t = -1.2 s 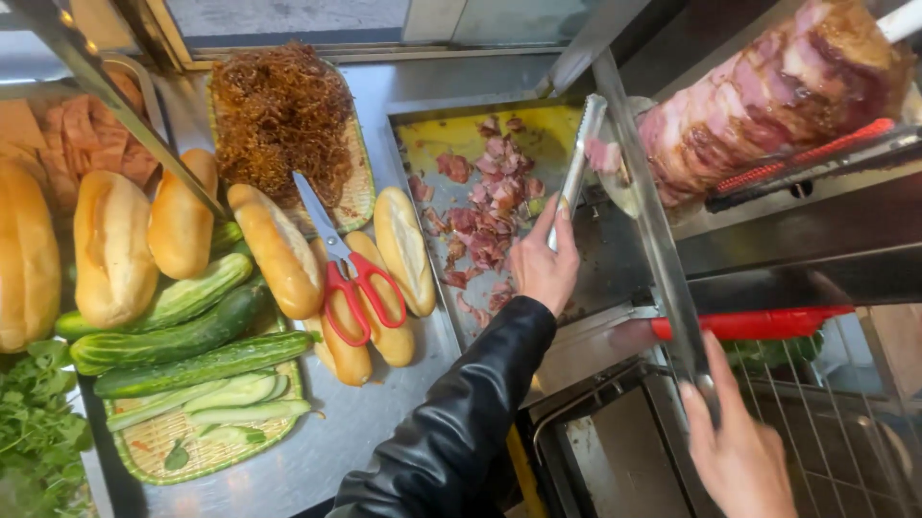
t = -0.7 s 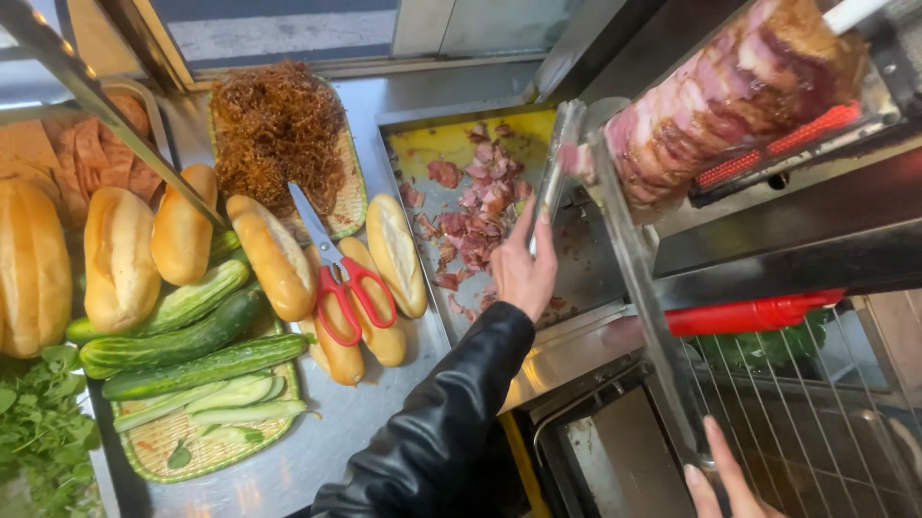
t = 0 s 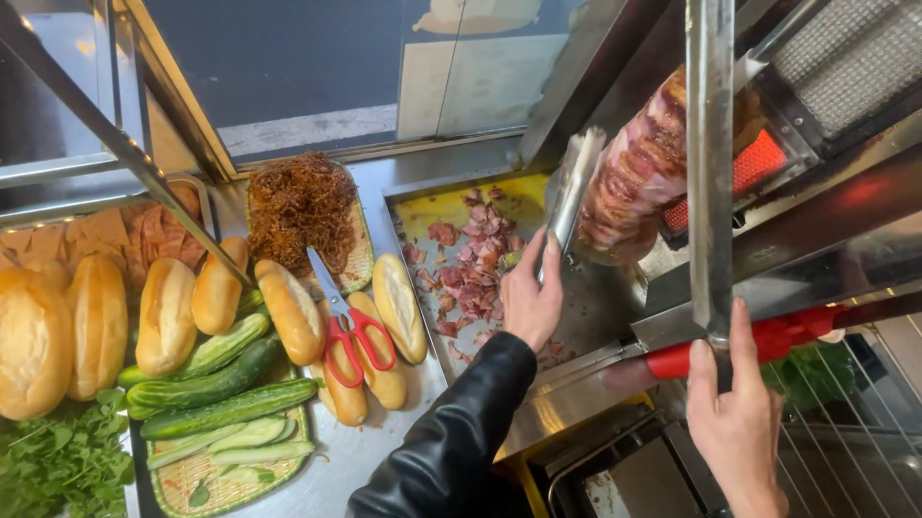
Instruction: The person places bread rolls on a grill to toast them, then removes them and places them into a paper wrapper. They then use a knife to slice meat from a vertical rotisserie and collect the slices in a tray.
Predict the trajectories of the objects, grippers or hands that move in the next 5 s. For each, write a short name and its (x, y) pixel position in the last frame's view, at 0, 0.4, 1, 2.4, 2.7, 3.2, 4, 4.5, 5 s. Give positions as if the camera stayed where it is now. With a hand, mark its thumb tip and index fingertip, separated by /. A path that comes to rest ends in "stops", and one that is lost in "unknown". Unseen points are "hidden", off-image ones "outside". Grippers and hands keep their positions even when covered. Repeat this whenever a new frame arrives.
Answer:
long carving knife: (710, 180) (684, 86) (657, 185) (595, 153) (599, 188) (586, 185) (623, 289) (642, 353) (647, 261)
metal tongs: (569, 194) (602, 174) (596, 180) (563, 239) (542, 245) (529, 249) (525, 252) (519, 258) (560, 252)
left hand: (553, 247)/(546, 226) (577, 227)/(577, 207) (577, 230)/(577, 212) (550, 277)/(550, 257) (536, 284)/(530, 262) (519, 293)/(512, 270) (516, 278)/(514, 264) (508, 285)/(505, 266) (540, 301)/(529, 274)
right hand: (698, 355)/(738, 305) (673, 223)/(709, 166) (640, 351)/(680, 311) (608, 286)/(627, 241) (620, 324)/(638, 277) (610, 310)/(628, 260) (668, 433)/(690, 375) outside/(725, 468) (676, 455)/(703, 400)

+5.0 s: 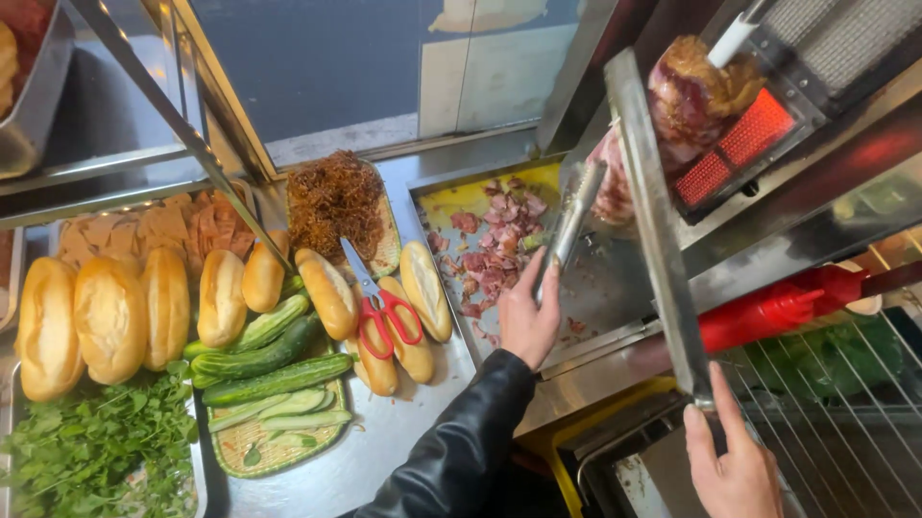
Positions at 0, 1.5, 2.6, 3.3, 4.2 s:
long carving knife: (660, 230) (665, 97) (666, 166) (635, 193) (610, 212)
metal tongs: (572, 223) (616, 156) (589, 196) (581, 217) (546, 217)
left hand: (553, 270)/(544, 247) (593, 203)/(595, 182) (572, 234)/(574, 223) (567, 261)/(566, 243) (536, 258)/(532, 243)
right hand: (693, 415)/(721, 363) (652, 220)/(690, 169) (669, 309)/(699, 266) (660, 345)/(679, 302) (671, 362)/(687, 306)

